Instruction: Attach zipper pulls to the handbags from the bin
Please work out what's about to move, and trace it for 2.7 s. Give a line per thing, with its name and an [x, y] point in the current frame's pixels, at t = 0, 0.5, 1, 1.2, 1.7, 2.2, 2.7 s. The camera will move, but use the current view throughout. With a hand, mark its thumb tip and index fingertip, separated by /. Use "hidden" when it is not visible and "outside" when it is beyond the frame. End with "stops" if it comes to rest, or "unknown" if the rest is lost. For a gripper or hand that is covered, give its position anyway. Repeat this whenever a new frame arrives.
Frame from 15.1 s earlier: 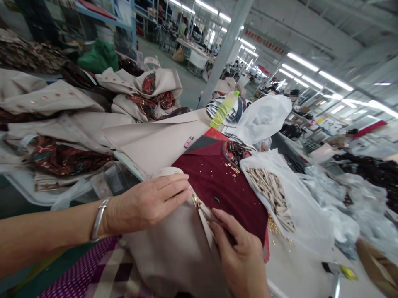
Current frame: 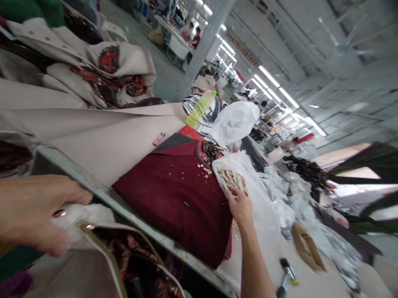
beige handbag: [87, 292] outside outside outside outside outside outside
beige leather zipper pull: hidden [234, 194] [177, 219] [158, 225] [96, 266] [90, 268] [182, 291]
right hand: [230, 191]/[230, 190] [229, 195]/[230, 197] [145, 245]/[156, 236] [127, 243]/[138, 242] [28, 297]/[67, 284] [28, 290]/outside [150, 279]/[152, 286]

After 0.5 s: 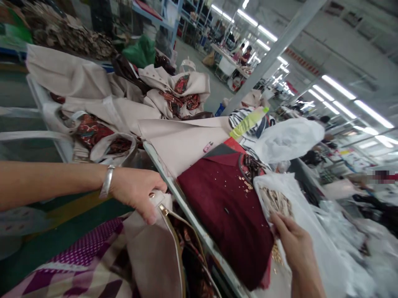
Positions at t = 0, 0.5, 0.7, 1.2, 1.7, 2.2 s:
beige handbag: [163, 252] [145, 284] [139, 283] [121, 290] [122, 289] [159, 257]
beige leather zipper pull: [274, 211] [230, 213] [216, 212] [183, 224] [178, 224] [227, 275]
left hand: [155, 219]/[149, 210] [150, 228]/[142, 217] [146, 227]/[139, 218] [145, 222]/[133, 220] [143, 228]/[137, 226] [157, 202]/[143, 199]
right hand: [269, 211]/[269, 214] [207, 224]/[210, 222] [196, 218]/[198, 221] [154, 226]/[162, 230] [151, 223]/[157, 237] [203, 253]/[200, 261]

